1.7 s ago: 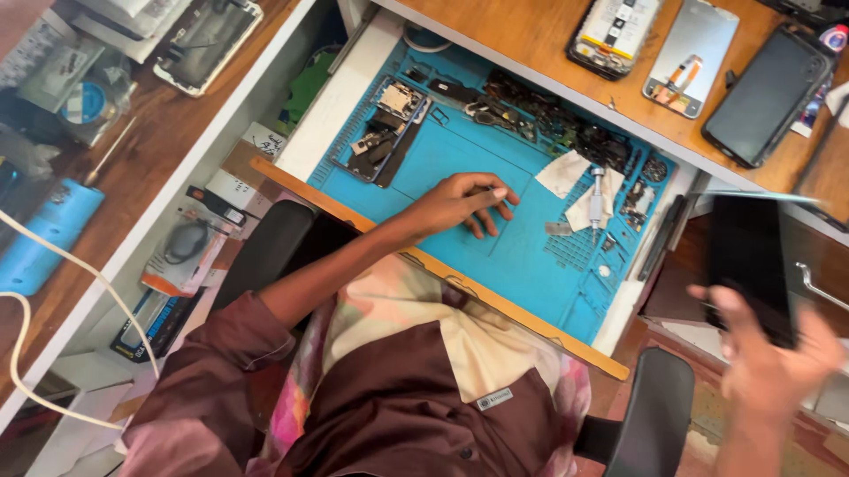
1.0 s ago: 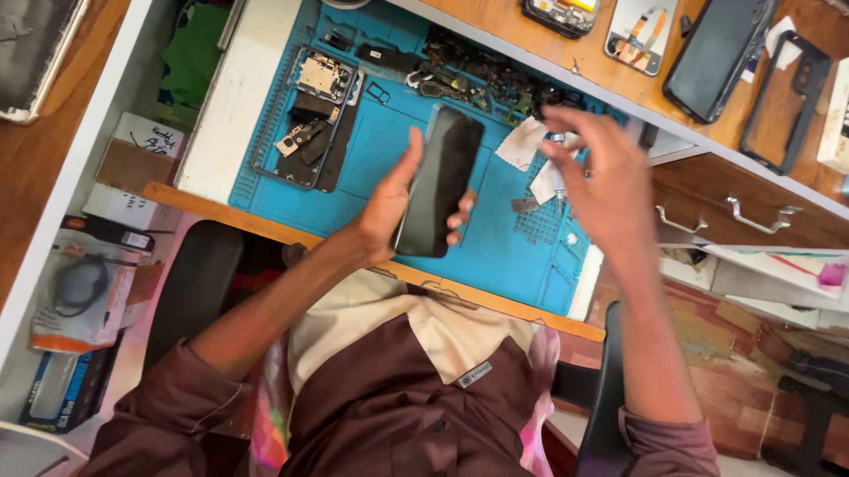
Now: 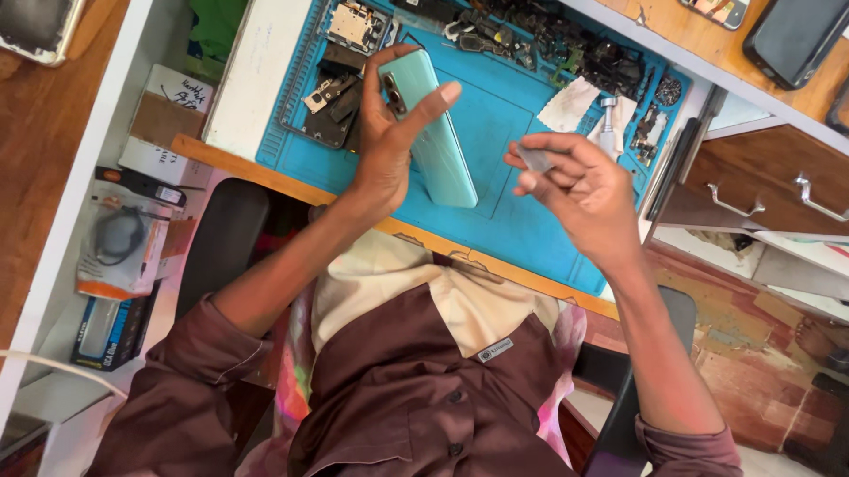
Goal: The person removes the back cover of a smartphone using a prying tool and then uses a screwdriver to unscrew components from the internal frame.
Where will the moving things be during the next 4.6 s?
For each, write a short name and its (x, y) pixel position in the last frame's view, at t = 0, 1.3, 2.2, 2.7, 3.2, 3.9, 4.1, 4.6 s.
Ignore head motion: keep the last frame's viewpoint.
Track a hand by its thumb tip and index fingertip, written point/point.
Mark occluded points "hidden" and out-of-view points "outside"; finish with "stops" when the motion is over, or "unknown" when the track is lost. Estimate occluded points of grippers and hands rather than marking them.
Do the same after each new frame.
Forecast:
smartphone body: (432, 130) (442, 145) (450, 154) (456, 145) (447, 149) (451, 154) (450, 152) (447, 139)
turquoise phone back cover: (428, 130) (439, 145) (447, 154) (451, 145) (442, 149) (448, 154) (447, 153) (443, 139)
small flat metal prying tool: (533, 158) (479, 189) (480, 194) (480, 194) hidden hidden hidden (480, 207)
left hand: (452, 97)/(415, 51) (463, 111)/(445, 80) (483, 141)/(465, 84) (469, 182)/(459, 84) (467, 181)/(442, 83) (465, 187)/(464, 105) (464, 187)/(459, 109) (462, 172)/(442, 85)
right hand: (526, 174)/(530, 139) (490, 190)/(490, 175) (488, 198)/(493, 186) (488, 201)/(493, 184) (483, 223)/(490, 220) (490, 224)/(496, 219) (491, 224)/(493, 221) (485, 220)/(483, 213)

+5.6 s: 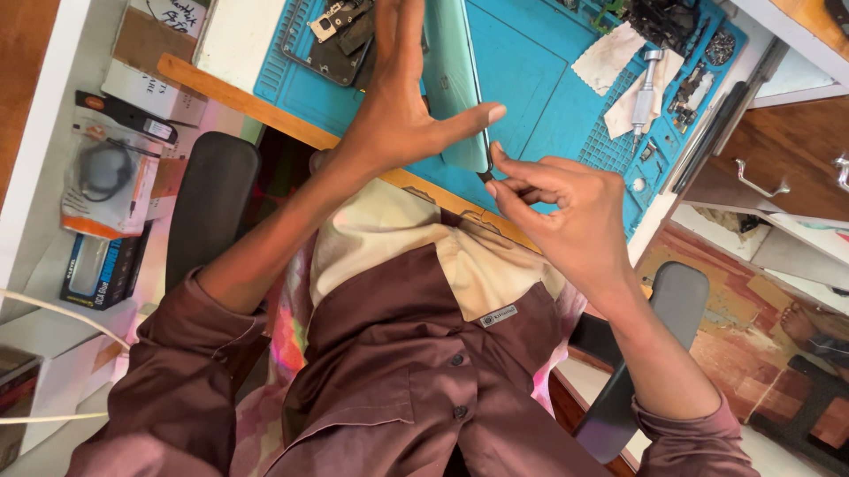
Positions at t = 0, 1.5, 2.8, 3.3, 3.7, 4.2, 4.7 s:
smartphone body: (459, 80) (452, 86) (453, 78) (459, 80) (461, 76) (482, 87) (480, 92)
turquoise phone back cover: (454, 80) (444, 87) (446, 78) (454, 80) (457, 76) (477, 87) (473, 92)
small flat metal prying tool: (487, 172) (468, 170) (478, 153) (482, 138) (486, 131) (499, 122) (519, 120)
left hand: (491, 113)/outside (471, 116)/outside (469, 91)/outside (474, 93)/outside (490, 82)/(461, 3) (509, 153)/(466, 5) (495, 170)/(464, 4)
right hand: (496, 188)/(494, 149) (473, 187)/(485, 191) (483, 172)/(491, 167) (487, 150)/(493, 142) (494, 144)/(499, 133) (506, 133)/(509, 119) (525, 133)/(531, 123)

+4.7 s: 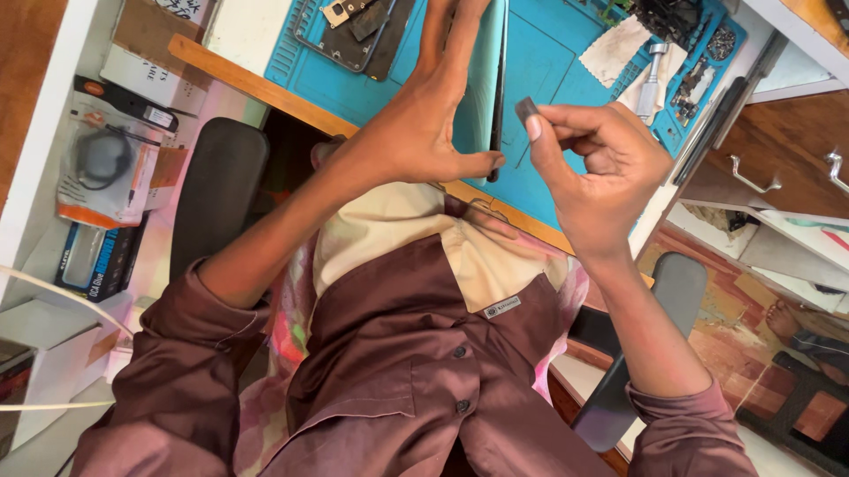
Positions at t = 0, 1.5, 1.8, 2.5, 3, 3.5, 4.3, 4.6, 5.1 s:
smartphone body: (487, 82) (473, 85) (463, 74) (495, 89) (588, 131) (547, 118) (500, 91) (520, 87) (555, 81)
turquoise phone back cover: (480, 82) (468, 84) (456, 74) (495, 89) (588, 131) (547, 118) (489, 106) (519, 99) (526, 98)
small flat metal prying tool: (527, 111) (487, 195) (547, 138) (550, 149) (577, 136) (608, 121) (609, 128) (573, 135) (605, 120)
left hand: (499, 162)/outside (479, 119)/(472, 12) (478, 87)/outside (483, 70)/outside (574, 192)/(557, 83) (526, 161)/(581, 66) (535, 125)/(497, 35) (544, 107)/(519, 89) (543, 105)/(540, 71)
right hand: (532, 124)/(539, 115) (504, 203)/(502, 192) (557, 140)/(559, 128) (543, 158)/(551, 143) (661, 135)/(662, 129) (608, 139)/(618, 117) (624, 138)/(636, 123) (597, 148)/(608, 134) (628, 129)/(636, 116)

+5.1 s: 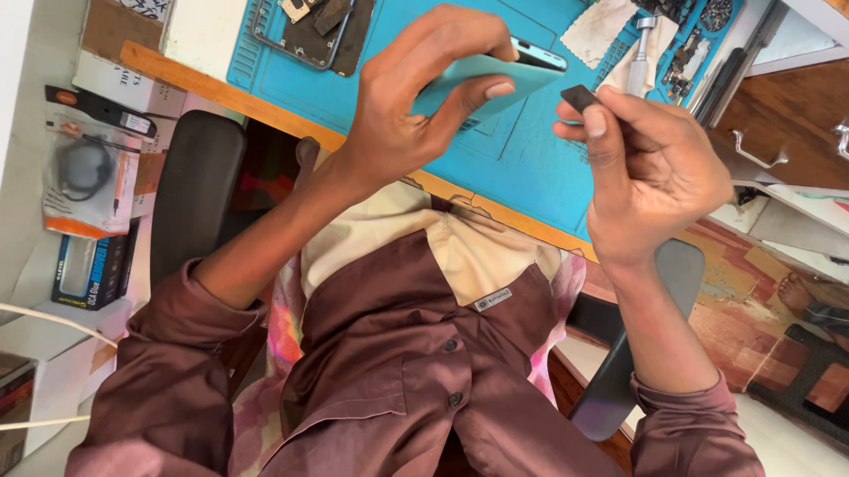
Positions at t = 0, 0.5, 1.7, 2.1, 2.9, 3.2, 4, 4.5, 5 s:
smartphone body: (520, 58) (512, 94) (515, 90) (521, 83) (506, 93) (510, 93) (499, 110) (531, 87) (529, 91)
turquoise phone back cover: (491, 80) (492, 111) (501, 119) (500, 120) (502, 143) (508, 143) (498, 147) (481, 132) (481, 147)
small flat metal prying tool: (578, 98) (543, 113) hidden hidden hidden hidden hidden (495, 144) (505, 140)
left hand: (511, 85)/(502, 49) (513, 115)/(507, 69) (518, 110)/(499, 85) (513, 116)/(508, 87) (523, 136)/(508, 111) (529, 146)/(508, 115) (481, 112)/(500, 124) (491, 149)/(516, 98) (481, 153)/(531, 86)
right hand: (603, 106)/(612, 91) (560, 109)/(564, 100) (535, 133)/(539, 138) (516, 147)/(520, 142) (505, 169)/(510, 164) (505, 166)/(515, 157) (498, 163)/(497, 156) (500, 157)/(501, 147) (525, 139)/(517, 131)

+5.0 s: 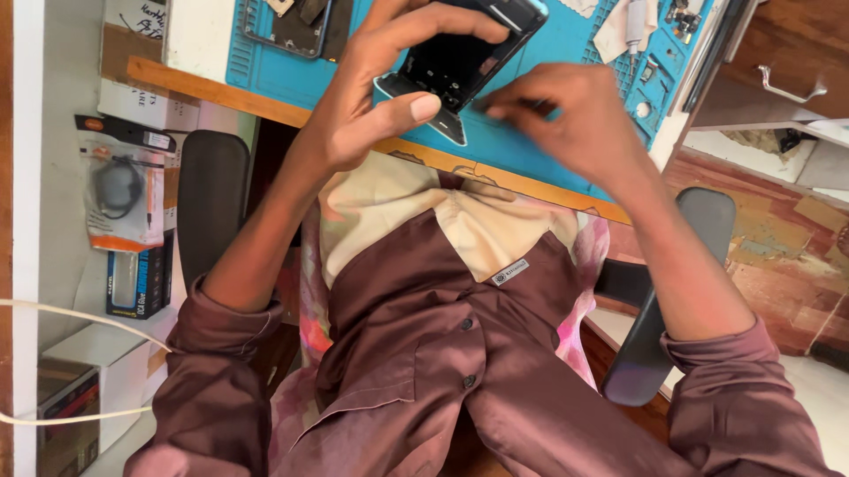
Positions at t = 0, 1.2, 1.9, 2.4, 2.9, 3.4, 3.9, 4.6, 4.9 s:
smartphone body: (471, 46) (498, 81) (522, 126) (473, 160) (502, 101) (503, 131) (469, 102) (506, 125) (596, 151)
turquoise phone back cover: (431, 113) (398, 114) (361, 167) (374, 173) (401, 142) (384, 313) (416, 351) (431, 326) (499, 115)
small flat metal prying tool: (480, 106) hidden hidden (500, 64) stops
left hand: (426, 118)/(479, 42) (184, 75)/(315, 46) (201, 77)/(371, 6) (314, 67)/(446, 41) (195, 117)/(387, 74) (286, 295)/(399, 141) (539, 245)/(537, 104) (449, 256)/(416, 129) (454, 250)/(408, 127)
right hand: (505, 103)/(497, 96) (532, 156)/(574, 35) (531, 216)/(636, 61) (467, 285)/(549, 138) (541, 208)/(597, 154) (549, 240)/(590, 197) (530, 235)/(578, 206) (561, 205)/(601, 169) (538, 177)/(558, 127)

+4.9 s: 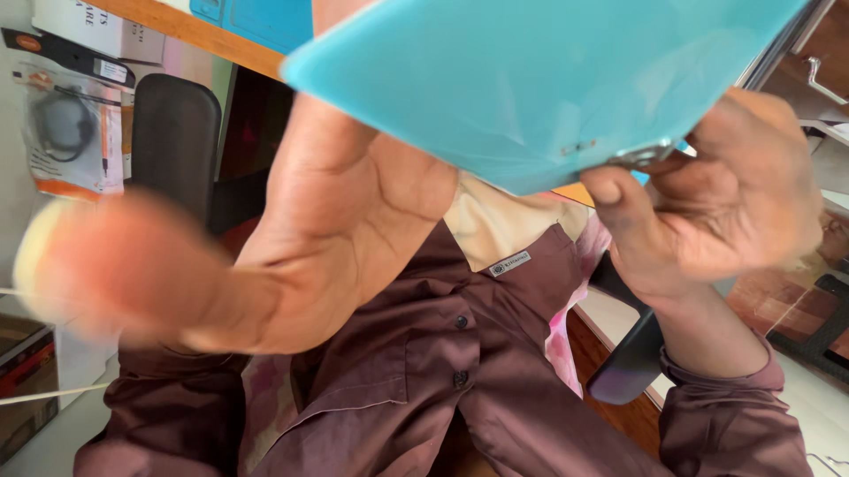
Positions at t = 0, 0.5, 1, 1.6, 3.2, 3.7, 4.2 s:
smartphone body: (681, 146) (474, 74) (467, 60) (532, 99) (534, 102) (539, 140) (542, 132)
turquoise phone back cover: (557, 86) (668, 70) (718, 165) (760, 19) (668, 1) (555, 5) (450, 8)
left hand: (487, 242)/(457, 88) (559, 197)/(487, 15) (315, 12)/(414, 4) (521, 96)/(564, 19) (511, 111)/(544, 35) (547, 172)/(572, 102) (533, 113)/(575, 70)
right hand: (591, 167)/(627, 110) (492, 226)/(548, 84) (540, 186)/(634, 46) (723, 29)/(697, 14) outside unknown

